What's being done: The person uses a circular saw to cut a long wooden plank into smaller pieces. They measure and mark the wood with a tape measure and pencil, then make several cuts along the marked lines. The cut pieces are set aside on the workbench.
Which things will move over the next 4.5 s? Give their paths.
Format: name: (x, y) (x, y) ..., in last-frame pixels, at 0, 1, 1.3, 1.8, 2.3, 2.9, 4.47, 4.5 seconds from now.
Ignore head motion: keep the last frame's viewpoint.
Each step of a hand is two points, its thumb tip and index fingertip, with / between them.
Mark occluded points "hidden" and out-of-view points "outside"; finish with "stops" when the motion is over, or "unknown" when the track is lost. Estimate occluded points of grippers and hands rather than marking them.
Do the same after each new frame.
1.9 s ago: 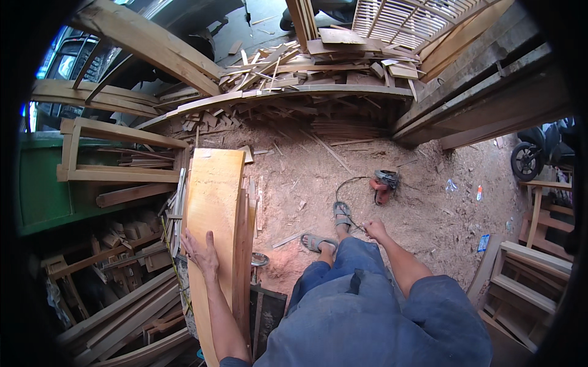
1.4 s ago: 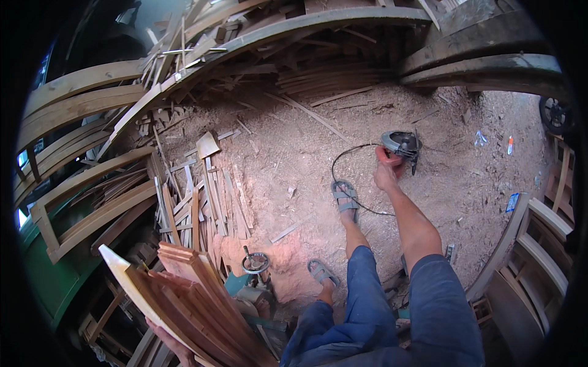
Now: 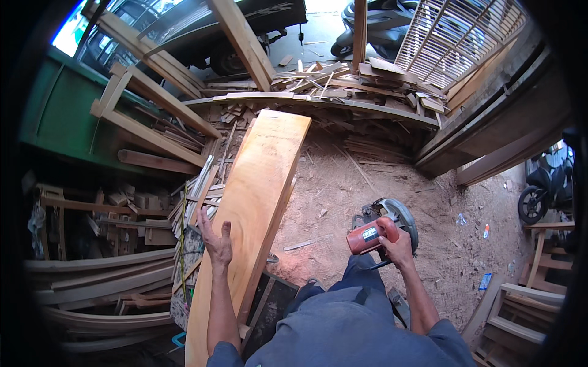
red and grey circular saw: (384, 231) (269, 323) (259, 336) (231, 360) (217, 365) (223, 364) (215, 357) (215, 357)
long wooden plank with a knot: (241, 220) (201, 323) (204, 324) (202, 321) (206, 312) (209, 306) stops
left hand: (228, 222)/(201, 210) (196, 325)/(195, 325) (196, 323)/(197, 326) (194, 323)/(195, 327) (193, 323)/(195, 328) (190, 324)/(195, 331) stops
right hand: (382, 238)/(384, 224) (265, 355)/(262, 330) (265, 360)/(267, 343) outside/(243, 359) outside/(227, 361) outside/(232, 360) outside/(227, 359) outside/(226, 358)

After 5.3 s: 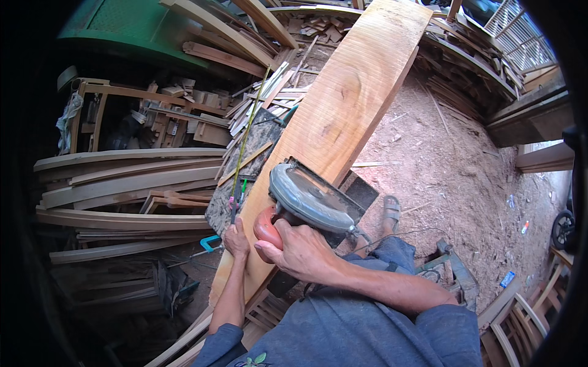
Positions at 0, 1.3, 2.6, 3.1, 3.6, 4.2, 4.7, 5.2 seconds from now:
red and grey circular saw: (305, 204) (281, 184) (260, 170) (256, 175) (406, 206) (439, 208) (428, 204) (416, 210)
long wooden plank with a knot: (317, 138) (321, 133) (351, 94) stops
shorter plain wooden board: hidden hidden (253, 260) (257, 245) (265, 229) (149, 251) (205, 244) (265, 228)
left hand: (238, 218)/(240, 230) (243, 218)/(238, 221) (243, 218)/(240, 226) (245, 215)/(242, 225) (249, 218)/(238, 228) (111, 252)/(123, 247) (169, 291)/(175, 282) (247, 278)/(253, 269)
right hand: (262, 244)/(284, 235) (234, 216)/(259, 212) (216, 191)/(239, 189) (228, 202)/(246, 195) (407, 211)/(402, 213) (456, 194)/(441, 190) (440, 187)/(428, 187) (429, 198)/(417, 192)

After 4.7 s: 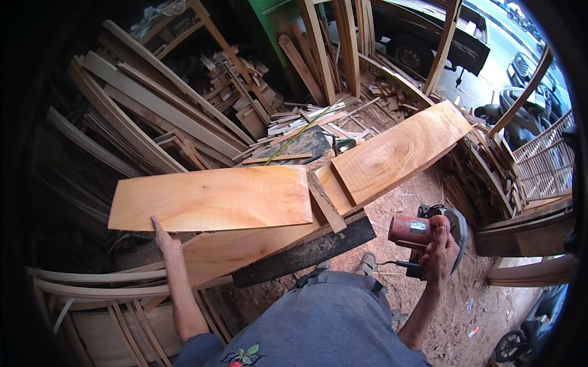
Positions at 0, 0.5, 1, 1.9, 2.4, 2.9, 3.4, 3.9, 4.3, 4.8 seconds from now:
red and grey circular saw: (430, 237) (421, 238) (392, 234) (350, 221) (352, 222) (353, 220) (353, 220) (351, 217) (349, 214) (347, 208)
shorter plain wooden board: (213, 198) (270, 218) (275, 215) (271, 209) (271, 207) (272, 207) (275, 205) (274, 203) (273, 205) (268, 206)
left hand: (151, 216)/(159, 214) (228, 251)/(236, 248) (268, 197)/(258, 198) (273, 187)/(262, 199) stops
right hand: (442, 226)/(433, 226) (433, 230)/(425, 227) (400, 237)/(389, 239) (307, 234)/(320, 237) (310, 234)/(324, 238) (311, 232)/(325, 234) (310, 233)/(324, 234) (309, 231)/(322, 230) (308, 229)/(321, 227) (305, 220)/(318, 219)

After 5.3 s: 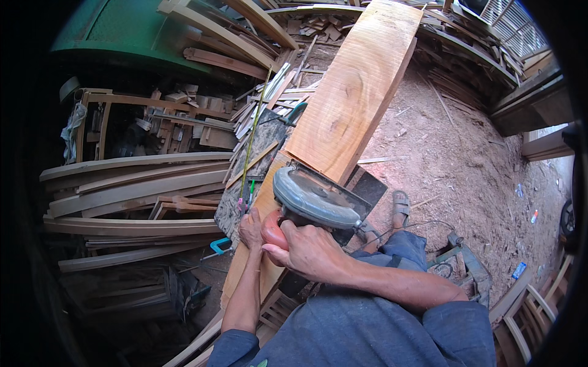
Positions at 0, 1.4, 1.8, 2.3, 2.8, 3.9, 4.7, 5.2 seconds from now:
red and grey circular saw: (311, 202) (293, 190) (287, 186) (282, 183) (274, 180) (298, 195) (487, 187) (472, 185)
long wooden plank with a knot: (354, 88) (354, 88) (354, 88) (354, 88) (354, 88) (354, 88) (354, 88) (377, 58)
shorter plain wooden board: (259, 229) (263, 266) (263, 266) (264, 264) (265, 262) (272, 238) (278, 231) (266, 244)
left hand: (256, 210)/(254, 220) (232, 220)/(259, 205) (232, 220)/(260, 202) (227, 218)/(256, 198) (231, 217)/(252, 198) (261, 205)/(256, 208) (275, 174)/(259, 168) (339, 108)/(313, 89)
right hand: (267, 247)/(290, 233) (246, 230)/(268, 218) (241, 224)/(264, 215) (235, 220)/(259, 210) (229, 213)/(253, 205) (285, 230)/(291, 213) (492, 180)/(487, 177) (461, 177)/(465, 175)

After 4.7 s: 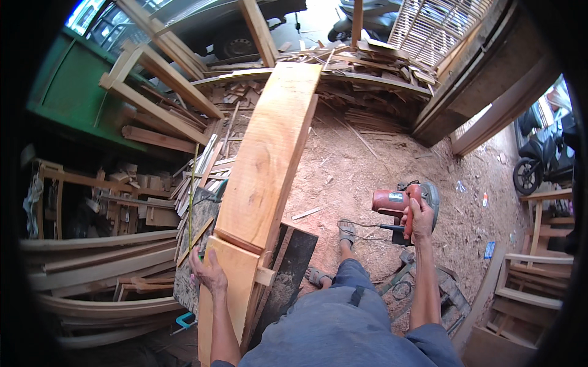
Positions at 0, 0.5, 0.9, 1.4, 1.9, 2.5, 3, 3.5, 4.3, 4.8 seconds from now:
red and grey circular saw: (409, 207) (405, 205) (402, 206) (378, 207) stops
long wooden plank with a knot: (266, 154) (283, 125) (257, 115) (255, 112) (273, 132) (265, 158) (270, 160) (277, 151) (288, 150) (285, 150)
shorter plain wooden board: (230, 298) (220, 313) stops
metal try square: hidden hidden hidden hidden hidden (195, 272) (195, 272) (195, 265) (193, 254) (211, 246)
left hand: (213, 250)/(198, 246) (255, 181)/(231, 167) (242, 181)/(216, 172) (249, 178)/(221, 172) (268, 180)/(241, 169) (266, 188)/(235, 186) (265, 208)/(245, 194) (204, 275)/(201, 276) (209, 276)/(205, 274) (210, 270)/(203, 269)
right hand: (412, 199)/(408, 198) (391, 203)/(396, 199) (385, 208)/(389, 206) (353, 231)/(353, 233) (317, 202)/(314, 207) (282, 188)/(290, 173) (306, 168)/(311, 166) (296, 180)/(305, 171) (303, 179)/(312, 172) (303, 179)/(313, 173)

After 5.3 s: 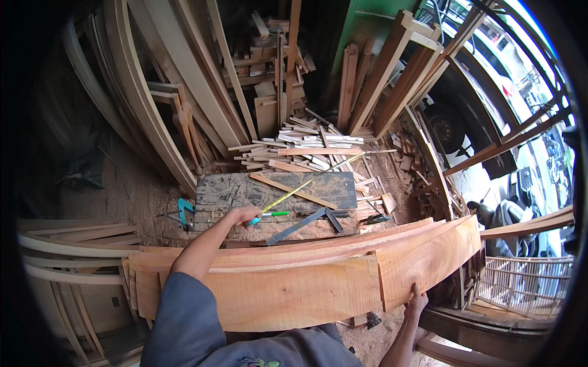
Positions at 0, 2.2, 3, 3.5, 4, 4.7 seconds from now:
pink tape measure with yellow blade: (253, 219) (362, 328) (366, 310) (362, 317) (341, 312) (301, 277)
left hand: (260, 216)/(258, 219) (342, 308)/(340, 301) (363, 307)/(357, 302) (364, 317)/(359, 305) (348, 313)/(341, 301) (317, 284)/(309, 270)
right hand: (416, 283)/(415, 284) (473, 296)/(463, 298) (385, 293)/(378, 290) (384, 299)/(377, 301) (378, 295)/(370, 296) (339, 266)/(335, 267)

